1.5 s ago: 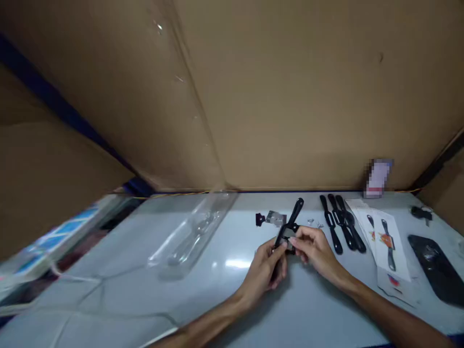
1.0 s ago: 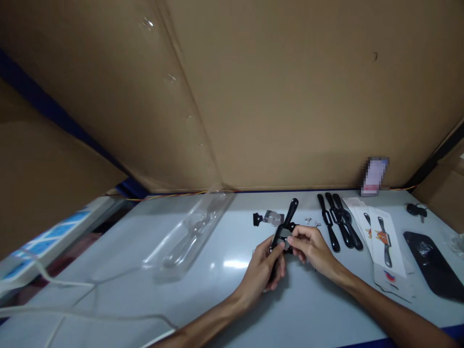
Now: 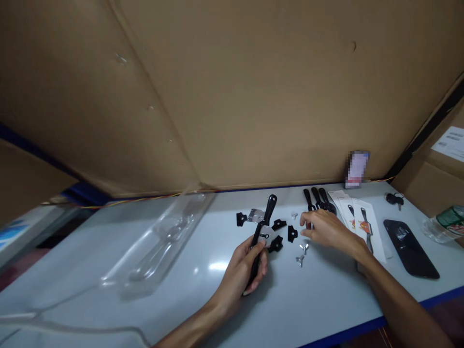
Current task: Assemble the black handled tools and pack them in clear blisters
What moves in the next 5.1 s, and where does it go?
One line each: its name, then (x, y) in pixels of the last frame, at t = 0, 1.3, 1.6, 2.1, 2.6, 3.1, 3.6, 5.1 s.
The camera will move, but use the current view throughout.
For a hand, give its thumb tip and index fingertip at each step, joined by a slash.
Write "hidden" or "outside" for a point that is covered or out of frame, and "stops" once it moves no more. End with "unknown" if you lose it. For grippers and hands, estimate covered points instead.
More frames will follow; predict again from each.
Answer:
black two-handled spokeshave body: (259, 237) (271, 259) (272, 256) (265, 243) (270, 243) (271, 244) (272, 246) (271, 250)
slotted steel blade: (265, 235) hidden hidden (274, 240) (276, 245) hidden hidden hidden
small black clamp plate: (292, 233) (278, 253) (279, 253) (270, 239) (275, 244) (277, 247) (277, 248) hidden
small silver thumb screw: (304, 247) (304, 247) (304, 247) (304, 247) (300, 242) (305, 235) (281, 239) hidden
left hand: (270, 238)/(265, 251) (270, 236)/(281, 277) (284, 252)/(284, 262) (275, 242)/(271, 253) (280, 246)/(275, 257) (281, 247)/(276, 258) (281, 248)/(278, 258) (282, 251)/(281, 256)
right hand: (305, 230)/(300, 228) (280, 246)/(273, 253) (278, 246)/(273, 254) (307, 241)/(305, 240) (309, 241)/(301, 248) (314, 236)/(309, 243) (282, 236)/(286, 240) (284, 250)/(272, 256)

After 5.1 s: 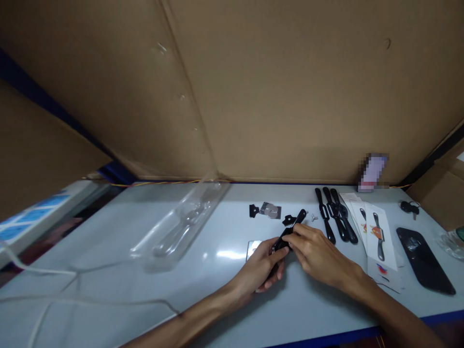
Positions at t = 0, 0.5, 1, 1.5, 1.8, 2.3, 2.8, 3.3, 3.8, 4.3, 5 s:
left hand: (294, 246)/(291, 251) (292, 248)/(292, 251) (293, 251)/(291, 254) (292, 253)/(290, 258) (291, 253)/(289, 258) (291, 251)/(290, 258) (287, 236)/(286, 262) (285, 231)/(279, 268) (288, 239)/(283, 264) (292, 251)/(289, 255) (292, 254)/(291, 256)
right hand: (296, 245)/(283, 250) (293, 247)/(280, 245) (293, 251)/(281, 246) (293, 254)/(282, 251) (292, 254)/(283, 250) (296, 250)/(283, 251) (292, 249)/(293, 251) (290, 239)/(294, 249) (294, 232)/(300, 247) (293, 237)/(298, 253) (289, 241)/(294, 256)

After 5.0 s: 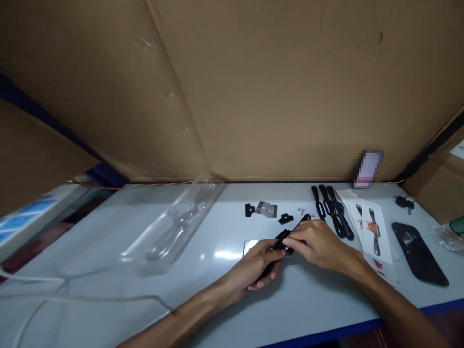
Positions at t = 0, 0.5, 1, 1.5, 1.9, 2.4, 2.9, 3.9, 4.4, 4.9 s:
black two-handled spokeshave body: (281, 244) (281, 244) (281, 243) (281, 243) (280, 243) (280, 235) (278, 228) (222, 208) stops
small silver thumb screw: (287, 247) (287, 248) (287, 246) (287, 244) (287, 243) (285, 239) (284, 236) hidden hidden hidden
left hand: (288, 252)/(287, 254) (287, 250)/(289, 253) (287, 251)/(289, 253) (287, 252)/(287, 254) (288, 251)/(288, 252) (285, 244)/(284, 249) (287, 235)/(285, 238) (227, 204)/(227, 198) (237, 202)/(242, 195) (252, 212)/(259, 211)
right hand: (284, 240)/(290, 254) (284, 239)/(291, 253) (283, 241)/(289, 255) (282, 243)/(288, 257) (286, 233)/(290, 248) (284, 238)/(288, 248) (285, 224)/(291, 247) (311, 198)/(314, 214) (332, 190)/(334, 202) (325, 221)/(323, 222)

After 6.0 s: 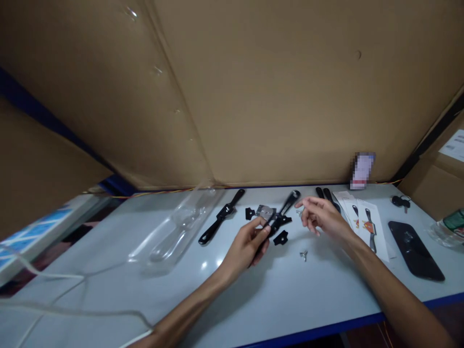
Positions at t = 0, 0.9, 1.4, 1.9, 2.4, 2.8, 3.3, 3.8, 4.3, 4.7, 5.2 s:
black two-handled spokeshave body: (273, 225) (239, 209) (248, 213) (265, 222) (267, 222) (265, 222) (270, 225) (268, 224) (269, 228) (260, 228) (261, 228)
slotted steel blade: (267, 213) (267, 213) (279, 212) (285, 218) (280, 219) (282, 220) (276, 229) (273, 228) (274, 230) (266, 224) (266, 225)
left hand: (273, 226)/(265, 237) (247, 208)/(245, 214) (257, 213)/(254, 221) (271, 224)/(266, 234) (272, 230)/(267, 236) (270, 235)/(267, 236) (277, 233)/(272, 238) (277, 228)/(271, 241) (279, 231)/(275, 241) (273, 226)/(266, 237) (273, 226)/(265, 236)
right hand: (298, 206)/(298, 216) (274, 221)/(273, 211) (278, 209)/(285, 213) (279, 218)/(287, 223) (281, 220)/(290, 226) (282, 217)/(291, 228) (273, 228)/(282, 243) (275, 224)/(280, 237) (274, 229)/(282, 239) (299, 206)/(301, 215) (291, 241)/(288, 239)

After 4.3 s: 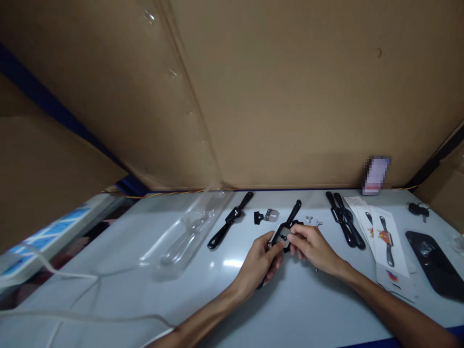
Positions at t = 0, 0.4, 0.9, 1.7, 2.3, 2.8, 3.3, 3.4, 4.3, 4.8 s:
black two-handled spokeshave body: (281, 236) (271, 235) (272, 236) (284, 255) (276, 241) (279, 241) (282, 243) (283, 243) (284, 251) (285, 251)
slotted steel blade: (285, 238) (277, 231) (277, 232) (295, 256) (286, 239) (288, 240) (289, 245) (290, 246) hidden hidden
small black clamp plate: (287, 248) (287, 248) (297, 246) (292, 249) (283, 236) (284, 239) (288, 241) (289, 242) hidden hidden
small silver thumb screw: (318, 223) (318, 223) (318, 223) (318, 223) (318, 223) (320, 220) (301, 226) (296, 232) hidden hidden
left hand: (291, 238)/(285, 249) (284, 233)/(276, 244) (284, 233)/(275, 243) (298, 247)/(294, 258) (289, 239)/(281, 249) (287, 243)/(282, 248) (291, 246)/(285, 250) (291, 247)/(287, 250) (294, 253)/(293, 256) (295, 254)/(296, 255)
right hand: (285, 236)/(293, 247) (311, 212)/(312, 221) (301, 248)/(298, 246) (292, 239)/(286, 241) (319, 224)/(319, 219) (323, 223)/(320, 227) (300, 224)/(301, 228) (296, 229)/(295, 234) (294, 246)/(291, 254) (290, 245)/(290, 254)

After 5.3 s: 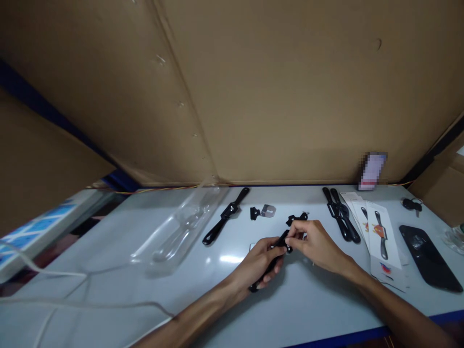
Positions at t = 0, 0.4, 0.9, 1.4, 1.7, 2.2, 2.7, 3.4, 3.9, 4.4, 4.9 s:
black two-handled spokeshave body: (281, 246) (280, 243) (280, 244) (281, 243) (281, 244) (281, 243) (280, 244) (280, 237) (280, 233) (279, 235) (252, 207)
small black clamp plate: (287, 245) (287, 244) (286, 243) (286, 243) (287, 244) hidden hidden (285, 235) (284, 233) (268, 218) (256, 208)
small silver thumb screw: (289, 247) (288, 246) (287, 245) (288, 244) (288, 244) hidden hidden (285, 236) (284, 236) (284, 240) hidden
left hand: (292, 247)/(290, 247) (287, 245)/(285, 248) (288, 247)/(286, 250) (289, 249)/(287, 250) (289, 250)/(288, 250) (289, 250)/(288, 250) (290, 249)/(288, 249) (290, 240)/(281, 247) (289, 237)/(283, 244) (282, 242)/(286, 234) (255, 213)/(255, 214)
right hand: (289, 240)/(289, 245) (285, 238)/(292, 253) (285, 235)/(291, 250) (283, 238)/(291, 253) (284, 235)/(292, 251) (284, 236)/(291, 253) (284, 237)/(291, 253) (298, 214)/(304, 232) (289, 227)/(294, 238) (285, 234)/(285, 244) (300, 210)/(303, 224)

